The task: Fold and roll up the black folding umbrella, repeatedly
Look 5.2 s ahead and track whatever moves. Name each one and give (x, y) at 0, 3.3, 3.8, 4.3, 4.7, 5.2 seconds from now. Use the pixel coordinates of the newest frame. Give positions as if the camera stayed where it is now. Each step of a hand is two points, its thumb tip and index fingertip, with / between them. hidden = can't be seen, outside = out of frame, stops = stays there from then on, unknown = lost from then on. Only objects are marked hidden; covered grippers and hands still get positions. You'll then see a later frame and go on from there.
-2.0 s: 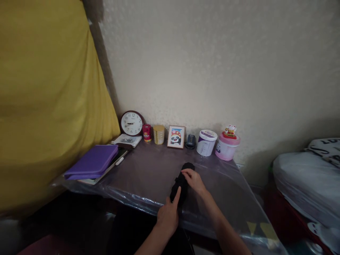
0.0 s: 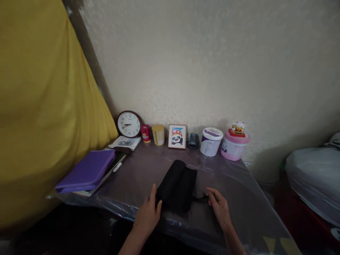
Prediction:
black folding umbrella: (174, 185) (173, 186) (176, 191) stops
left hand: (160, 201)/(155, 186) (163, 211)/(162, 192) (164, 218)/(160, 192) (164, 218)/(160, 192) (163, 221)/(164, 195) (166, 221)/(163, 199)
right hand: (209, 192)/(206, 189) (202, 207)/(203, 206) (196, 185)/(190, 175) (183, 174)/(177, 173) (171, 168)/(166, 167) (167, 173)/(164, 174)

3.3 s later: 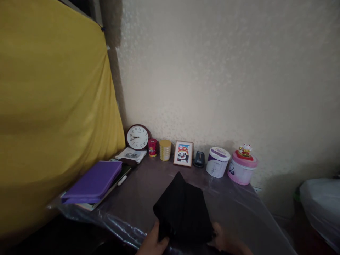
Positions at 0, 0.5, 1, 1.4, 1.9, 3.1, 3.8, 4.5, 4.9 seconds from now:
black folding umbrella: (180, 209) (184, 214) stops
left hand: (168, 239)/(168, 214) (169, 247)/(165, 214) (169, 247)/(165, 215) (168, 251)/(170, 218) (171, 252)/(168, 223) (171, 254)/(171, 221) (172, 254)/(171, 228) (175, 251)/(168, 224) (175, 249)/(169, 223)
right hand: (211, 238)/(212, 237) (205, 209)/(198, 197) (192, 195)/(185, 194) (179, 187)/(174, 186) (174, 193)/(170, 194) (175, 200)/(172, 202) (164, 214)/(165, 221) (210, 219)/(210, 216) (206, 214)/(205, 209)

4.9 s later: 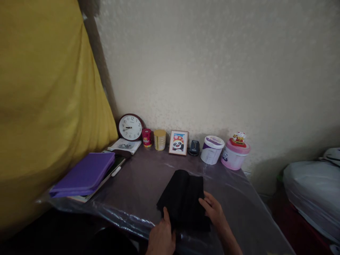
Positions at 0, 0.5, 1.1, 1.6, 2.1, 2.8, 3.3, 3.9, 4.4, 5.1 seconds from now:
left hand: (170, 230)/(165, 207) (170, 229)/(166, 205) (171, 225)/(169, 206) (173, 226)/(174, 202) (173, 226)/(169, 198) (173, 225)/(166, 203) (173, 223)/(166, 203) (174, 221)/(166, 203) (173, 221)/(166, 203) (172, 224)/(165, 204)
right hand: (200, 198)/(200, 193) (175, 181)/(177, 174) (168, 187)/(170, 177) (167, 190)/(165, 183) (174, 185)/(169, 185) (172, 181)/(170, 181) (206, 194)/(204, 192) (202, 196)/(201, 195) unknown

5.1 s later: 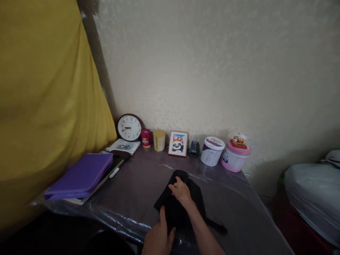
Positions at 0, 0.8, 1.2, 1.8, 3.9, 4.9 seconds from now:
left hand: (171, 228)/(164, 207) (170, 228)/(171, 202) (171, 228)/(169, 202) (171, 227)/(166, 205) (168, 225)/(163, 205) (165, 233)/(172, 202)
right hand: (171, 185)/(174, 178) (179, 194)/(174, 191) (184, 173)/(182, 169) (185, 177)/(183, 172) (170, 183)/(176, 175) (167, 186)/(167, 180)

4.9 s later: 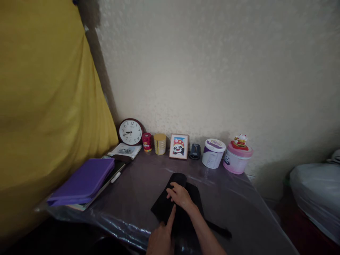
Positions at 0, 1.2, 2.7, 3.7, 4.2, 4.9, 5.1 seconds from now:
black folding umbrella: (177, 204) (180, 201) (180, 207) (180, 211) (180, 210) (179, 209) (178, 206)
left hand: (167, 239)/(173, 207) (170, 231)/(166, 202) (171, 237)/(171, 216) (174, 240)/(166, 216) (172, 242)/(165, 218) (171, 243)/(173, 217) (170, 244)/(170, 212)
right hand: (168, 190)/(168, 184) (204, 183)/(199, 183) unknown

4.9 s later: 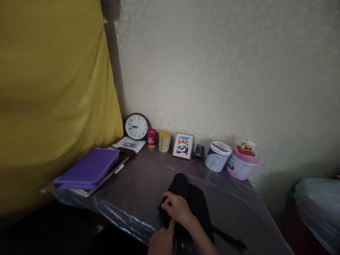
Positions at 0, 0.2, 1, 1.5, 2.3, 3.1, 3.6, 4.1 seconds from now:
left hand: (171, 239)/(174, 215) (170, 241)/(171, 210) (170, 241)/(166, 210) (172, 234)/(166, 208) (172, 234)/(166, 208) (172, 236)/(165, 213) (173, 239)/(174, 215) (173, 232)/(172, 221)
right hand: (165, 204)/(162, 196) (173, 203)/(168, 204) (176, 180)/(173, 178) (207, 198)/(205, 197) (196, 205)/(194, 197) (167, 200)/(170, 189) (167, 203)/(164, 197) (164, 209)/(160, 211)

